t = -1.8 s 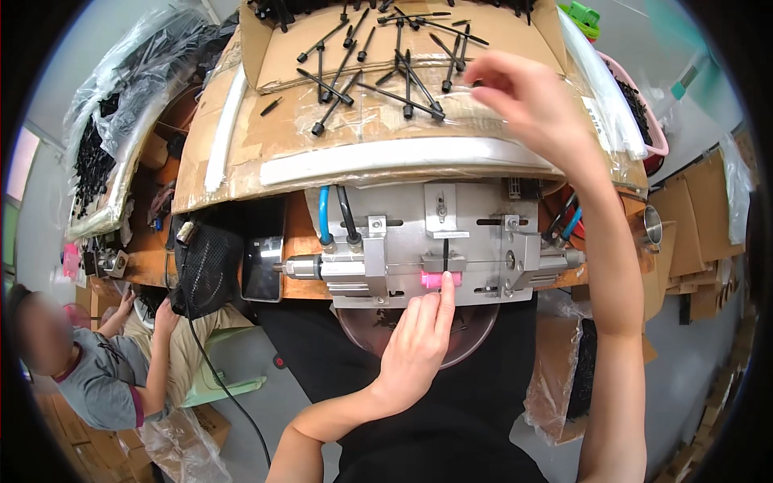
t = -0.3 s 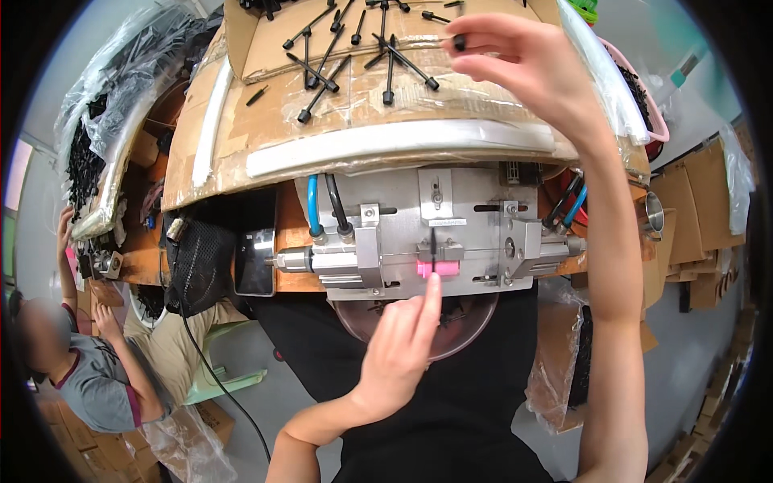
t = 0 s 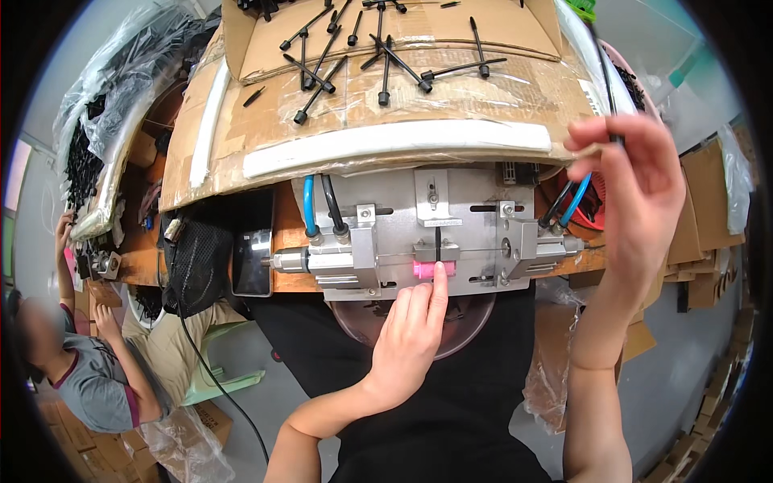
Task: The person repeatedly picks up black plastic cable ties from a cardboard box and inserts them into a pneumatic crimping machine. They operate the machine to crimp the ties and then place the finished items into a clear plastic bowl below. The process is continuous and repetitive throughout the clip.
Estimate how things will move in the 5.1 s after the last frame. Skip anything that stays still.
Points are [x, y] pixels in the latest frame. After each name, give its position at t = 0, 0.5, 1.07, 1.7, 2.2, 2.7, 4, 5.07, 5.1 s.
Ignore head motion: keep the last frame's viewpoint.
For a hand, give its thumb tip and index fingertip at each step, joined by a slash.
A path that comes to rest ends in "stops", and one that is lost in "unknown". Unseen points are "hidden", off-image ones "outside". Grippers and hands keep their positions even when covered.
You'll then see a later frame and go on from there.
black plastic tie: [608, 85] [437, 258] hidden hidden hidden hidden hidden hidden hidden
black plastic tie: [401, 63] [417, 85] [397, 175] [432, 245] hidden hidden hidden hidden hidden
black plastic tie: [463, 68] [463, 68] [452, 77] [503, 291] [434, 255] hidden hidden hidden hidden
black plastic tie: [385, 70] [385, 70] [385, 70] [385, 70] [413, 84] [434, 246] hidden hidden hidden
black plastic tie: [479, 47] [479, 47] [479, 47] [479, 47] [479, 47] [461, 41] hidden hidden hidden
black plastic tie: [321, 89] [321, 89] [321, 89] [321, 89] [321, 89] [321, 89] hidden [390, 235] [411, 245]
left hand: [423, 316]/[439, 265] [425, 116]/[418, 77] [382, 262]/[401, 222] [423, 296]/[439, 238] [400, 152]/[408, 130] [430, 315]/[438, 266] [337, 96]/[327, 80] [390, 306]/[375, 243] [409, 318]/[403, 260]
right hand: [593, 143]/[594, 113] [440, 313]/[438, 272] [459, 81]/[458, 67] [487, 296]/[500, 262] [437, 314]/[436, 269] [480, 49]/[472, 46] [335, 38]/[306, 37] [382, 46]/[373, 40] [378, 36]/[369, 30]

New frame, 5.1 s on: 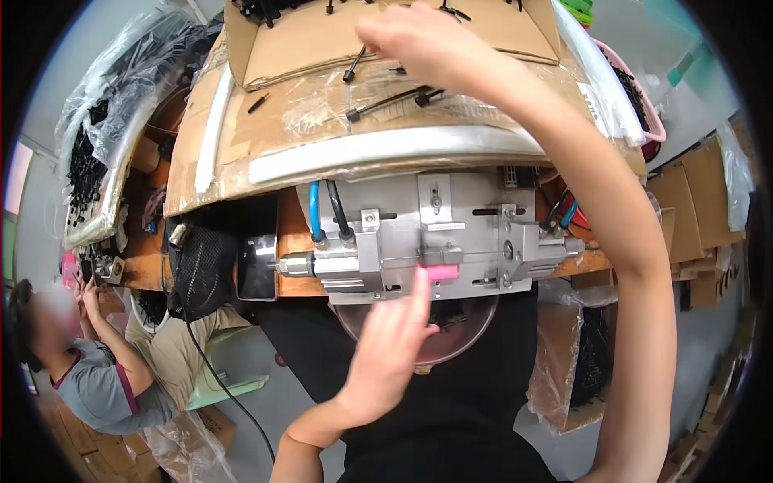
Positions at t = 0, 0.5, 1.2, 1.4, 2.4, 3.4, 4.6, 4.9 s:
black plastic tie: [423, 248] [443, 247] hidden hidden hidden hidden hidden hidden
black plastic tie: hidden [617, 130] [448, 255] [446, 266] hidden hidden hidden hidden
black plastic tie: [386, 101] [386, 101] [372, 109] [401, 225] hidden hidden hidden hidden
black plastic tie: [432, 95] [432, 95] [432, 95] [432, 95] [442, 253] hidden hidden hidden
black plastic tie: [356, 62] [356, 62] [356, 62] [356, 62] [390, 48] [445, 270] hidden hidden
bunch of short black plastic tips: hidden [417, 64] [417, 64] [417, 64] [417, 64] [417, 64] [263, 98] [421, 48]
left hand: [418, 319]/[415, 261] [437, 316]/[447, 266] [347, 176]/[365, 139] [402, 305]/[408, 246] [364, 81]/[372, 58] [453, 324]/[460, 274] [369, 325]/[353, 281] [371, 329]/[358, 288]
right hand: [391, 41]/[382, 34] [603, 237]/[611, 209] [453, 303]/[450, 258] [463, 126]/[444, 92] [435, 316]/[441, 273] [523, 111]/[497, 90] [290, 92]/[289, 81] [431, 69]/[421, 55]

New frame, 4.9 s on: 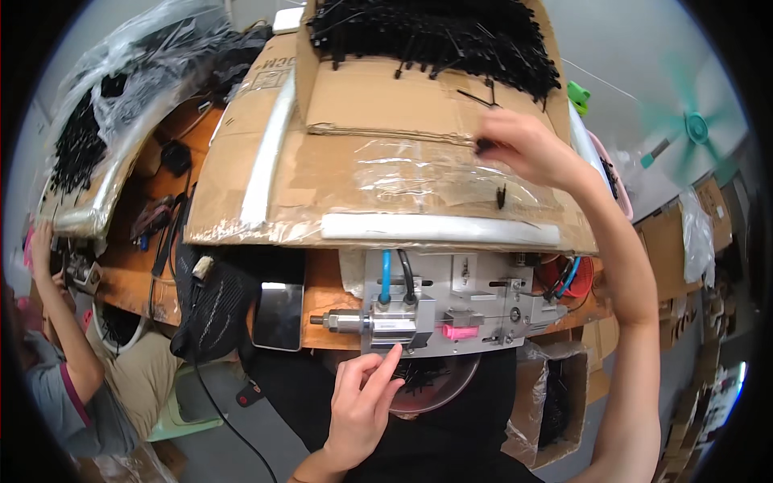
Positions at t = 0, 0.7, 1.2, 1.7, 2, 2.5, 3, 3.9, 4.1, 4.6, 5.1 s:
bunch of short black plastic tips: [484, 146] [521, 180] hidden hidden hidden hidden hidden hidden hidden hidden hidden
black plastic tie: hidden hidden hidden hidden [428, 161] [426, 155] [429, 164] [379, 130] [408, 246] [458, 311] [455, 347]
black plastic tie: hidden hidden hidden hidden [511, 205] [511, 205] [511, 205] [484, 188] [482, 171] [639, 221] [468, 323]
black plastic tie: hidden hidden hidden hidden [476, 192] [476, 192] [476, 192] [476, 192] [476, 192] [476, 192] [499, 199]
left hand: [401, 381]/[402, 346] [454, 408]/[459, 394] [422, 420]/[412, 414] [430, 422]/[419, 416] [446, 430]/[448, 413] [403, 172]/[405, 162] [390, 184]/[398, 176] [376, 199]/[387, 164] [414, 323]/[427, 263] [447, 366]/[462, 328] [494, 215]/[489, 185]
right hand: [480, 161]/[475, 147] [533, 182]/[531, 169] [607, 139]/[608, 127] [468, 113]/[450, 106] [508, 131]/[504, 126] [487, 161]/[487, 156] [450, 111]/[444, 109] [476, 183]/[484, 176] [474, 163]/[477, 155] [640, 243]/[633, 220] [454, 371]/[470, 336]

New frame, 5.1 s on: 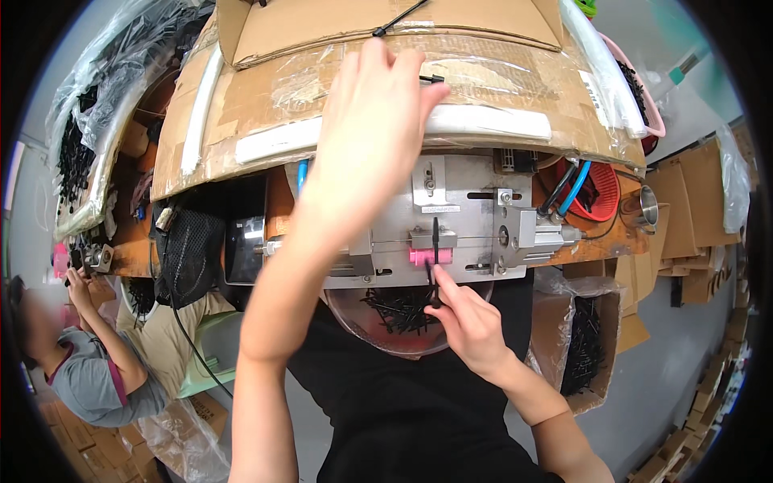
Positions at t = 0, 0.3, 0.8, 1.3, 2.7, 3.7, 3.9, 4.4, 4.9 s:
black plastic tie: [428, 78] [426, 101] [435, 233] [431, 233] hidden hidden hidden hidden hidden
black plastic tie: [401, 17] [401, 17] [375, 12] [491, 234] hidden hidden hidden hidden hidden
bunch of black plastic ties: hidden hidden hidden hidden outside outside outside outside [395, 34]
left hand: [437, 103]/[424, 69] [437, 118]/[418, 95] [429, 309]/[437, 259] [418, 307]/[427, 251] [276, 264]/[261, 238] [277, 241]/[272, 224] [272, 239]/[266, 222] [229, 90]/[215, 57] [263, 80]/[243, 49]
right hand: [433, 305]/[441, 262] [430, 304]/[432, 252] [393, 10]/[385, 3] [467, 292]/[473, 277] outside outside outside outside [416, 37]/[387, 23]

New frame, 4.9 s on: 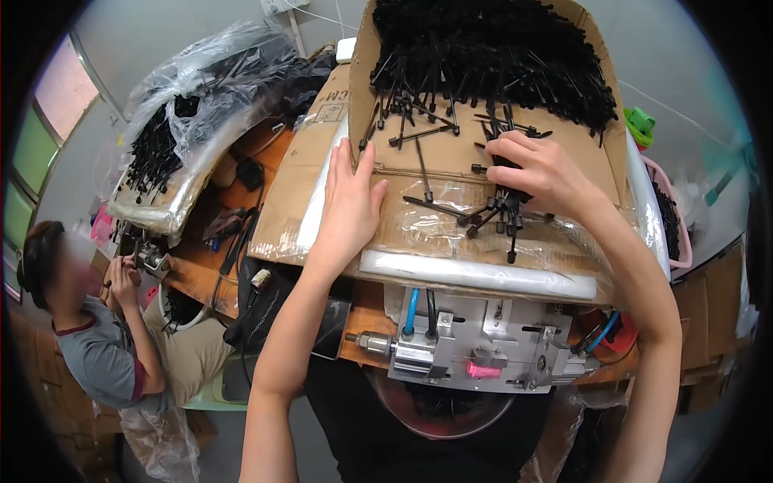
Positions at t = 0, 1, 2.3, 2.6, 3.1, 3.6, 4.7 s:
black plastic tie: hidden [422, 182] [488, 348] [476, 381] hidden hidden hidden
black plastic tie: hidden [549, 244] [663, 303] [498, 363] [492, 372] hidden hidden
black plastic tie: hidden hidden hidden hidden hidden [464, 181] [485, 350]
black plastic tie: hidden hidden hidden hidden hidden [526, 199] [529, 386]
left hand: [380, 183]/[368, 145] [427, 189]/[424, 175] [465, 400]/[489, 364] [446, 404]/[461, 361] [442, 347]/[466, 307] [459, 196]/[466, 185] [459, 403]/[480, 364]
right hand: [516, 185]/[500, 174] [584, 247]/[578, 236] [634, 354]/[647, 325] [481, 405]/[497, 376] [499, 392]/[510, 361] [536, 208]/[526, 192] [518, 402]/[541, 377]

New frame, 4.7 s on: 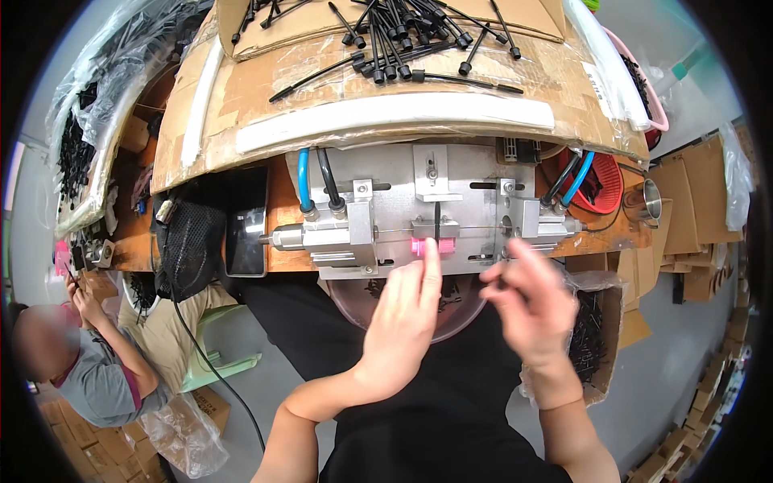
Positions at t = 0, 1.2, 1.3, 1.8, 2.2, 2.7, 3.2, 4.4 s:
black plastic tie: [467, 81] [460, 84] [459, 85] [310, 154] [262, 217] [263, 270] hidden hidden
left hand: [422, 297]/[432, 239] [404, 96]/[418, 87] [409, 104]/[430, 92] [301, 210]/[298, 179] [262, 266]/[246, 236] [267, 311]/[255, 288] [328, 322]/[323, 306] [375, 87]/[376, 76]
right hand: [494, 284]/[515, 244] [499, 54]/[485, 44] [498, 84]/[486, 72] [548, 240]/[542, 236] [493, 293]/[488, 290] [440, 313]/[445, 309] [453, 318]/[455, 314] [483, 61]/[463, 55]

